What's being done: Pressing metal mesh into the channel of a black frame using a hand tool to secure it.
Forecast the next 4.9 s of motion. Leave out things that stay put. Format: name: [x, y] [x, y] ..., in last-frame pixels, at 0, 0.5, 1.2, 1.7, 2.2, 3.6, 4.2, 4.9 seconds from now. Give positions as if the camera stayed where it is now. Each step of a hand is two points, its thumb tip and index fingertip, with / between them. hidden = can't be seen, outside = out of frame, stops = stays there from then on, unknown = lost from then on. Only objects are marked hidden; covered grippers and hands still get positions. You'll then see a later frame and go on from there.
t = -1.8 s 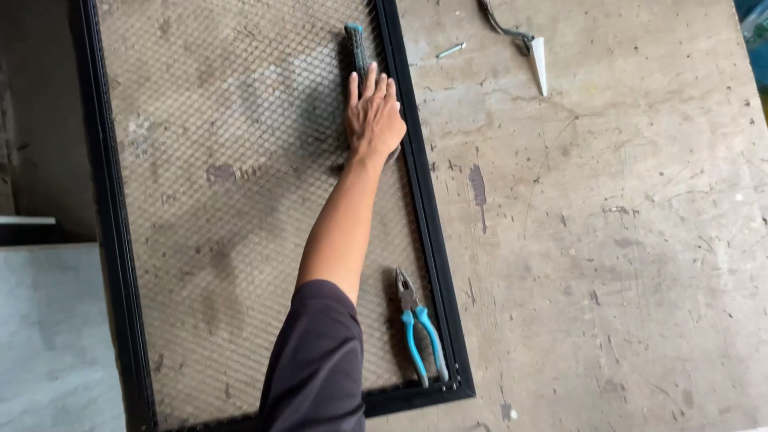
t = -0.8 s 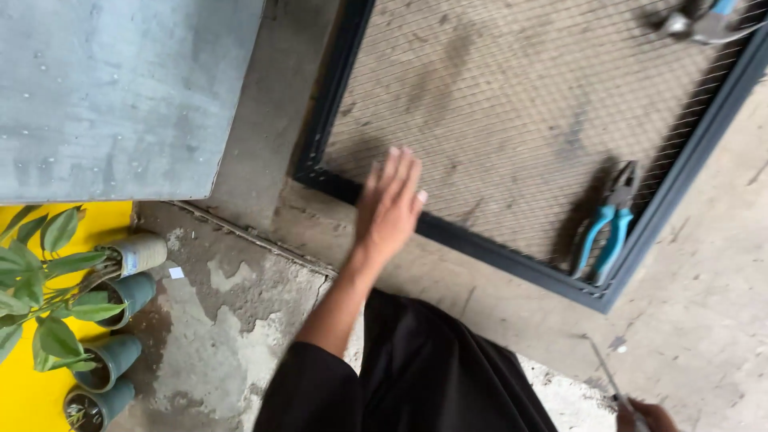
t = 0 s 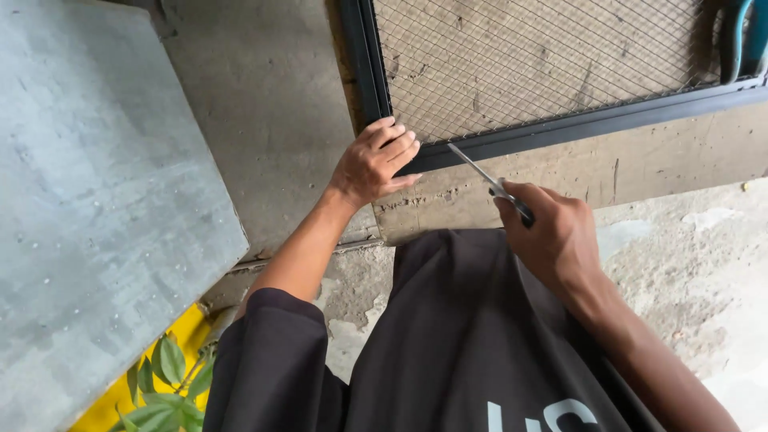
flathead screwdriver: [497, 188] [467, 185] [447, 163] [472, 173] [456, 173] [481, 155] [489, 172] [493, 146]
left hand: [426, 176]/[417, 147] [421, 169]/[421, 142] [416, 168]/[418, 145] [416, 167]/[419, 143] [416, 166]/[421, 144] [427, 164]/[425, 139] [448, 159]/[441, 135] [440, 163]/[439, 138]
right hand: [501, 203]/[502, 188] [469, 196]/[470, 186] [453, 189]/[460, 189] [475, 185]/[478, 186] [456, 194]/[459, 188] [494, 172]/[489, 174] [495, 185]/[494, 187] [522, 148]/[524, 171]

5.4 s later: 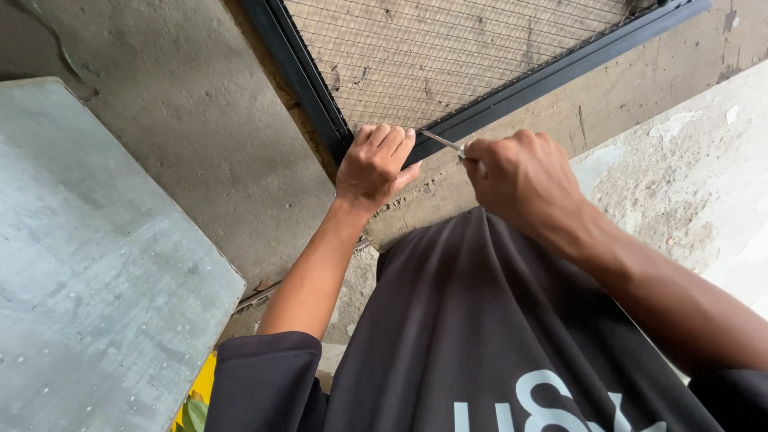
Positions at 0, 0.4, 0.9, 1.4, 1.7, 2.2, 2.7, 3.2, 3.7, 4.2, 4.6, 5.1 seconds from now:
flathead screwdriver: [463, 152] [468, 141] [516, 208] [498, 219] [512, 285] [493, 287] [430, 240] [396, 218] [381, 188] [382, 181] [368, 150] [383, 171]
left hand: [422, 156]/[410, 134] [422, 155]/[411, 133] [426, 163]/[417, 136] [424, 200]/[420, 169] [425, 285]/[406, 261] [365, 320]/[358, 303] [371, 154]/[380, 143] [364, 149]/[369, 140] [358, 150]/[350, 144] stops
right hand: [488, 164]/[475, 171] [482, 147]/[481, 153] [518, 222]/[518, 205] [502, 241]/[497, 222] [518, 297]/[514, 280] [498, 303]/[495, 282] [426, 267]/[430, 247] [394, 237]/[400, 223] [373, 201]/[381, 200] [370, 201]/[377, 202] [364, 174]/[362, 179] [380, 193]/[387, 195]

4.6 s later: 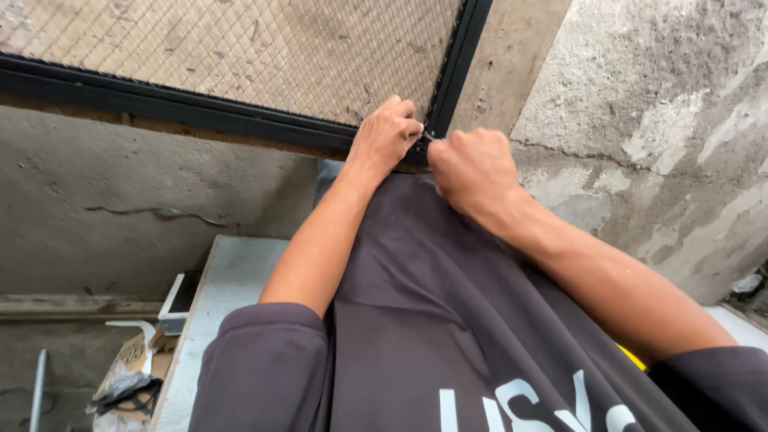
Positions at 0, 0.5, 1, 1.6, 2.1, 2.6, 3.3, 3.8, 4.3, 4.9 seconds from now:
flathead screwdriver: [437, 142] [460, 147] [456, 148] [461, 140] [458, 141] [457, 136] [446, 132] [469, 127] [461, 128] [476, 106]
left hand: [420, 131]/[410, 139] [418, 133]/[411, 138] [416, 133]/[411, 136] [418, 131]/[411, 136] [418, 130]/[414, 136] [419, 130]/[413, 138] [420, 134]/[413, 138] [416, 166]/[418, 126] [414, 160]/[418, 122] [409, 164]/[420, 123]
right hand: [449, 161]/[450, 163] [472, 165]/[476, 159] [465, 168]/[472, 163] [471, 160]/[475, 153] [468, 162]/[467, 157] [470, 155]/[474, 156] [465, 146]/[465, 147] [476, 148]/[475, 141] [471, 146]/[469, 147] [484, 124]/[484, 119]

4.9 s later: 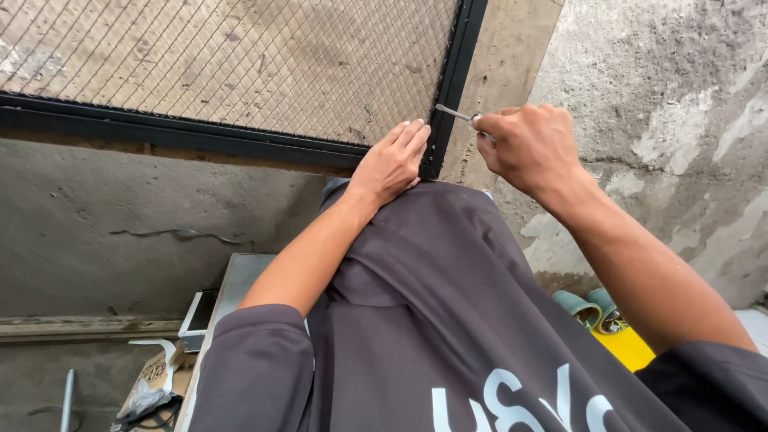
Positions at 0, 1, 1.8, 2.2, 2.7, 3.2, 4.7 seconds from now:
flathead screwdriver: [474, 121] [462, 120] [481, 123] [472, 129] [500, 113] [502, 181] [518, 35]
left hand: [414, 178]/[422, 139] [425, 157]/[425, 137] [425, 149]/[427, 144] [425, 149]/[425, 144] [422, 161]/[425, 145] [469, 102]/[427, 51] [486, 48]/[457, 38]
right hand: [482, 138]/[482, 133] [476, 138]/[476, 139] [493, 140]/[495, 139] [487, 143]/[484, 143] [509, 131]/[507, 124] [510, 193]/[511, 179] [538, 54]/[531, 50]

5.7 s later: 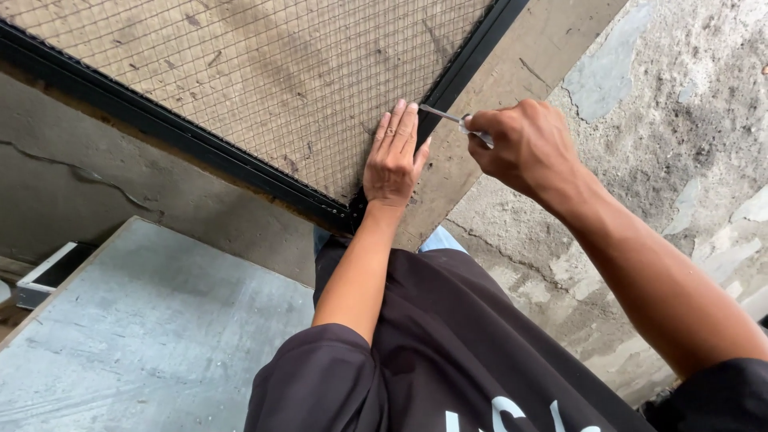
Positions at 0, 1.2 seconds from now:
flathead screwdriver: [464, 122] [458, 146]
right hand: [481, 142]/[473, 135] [464, 152]/[464, 151]

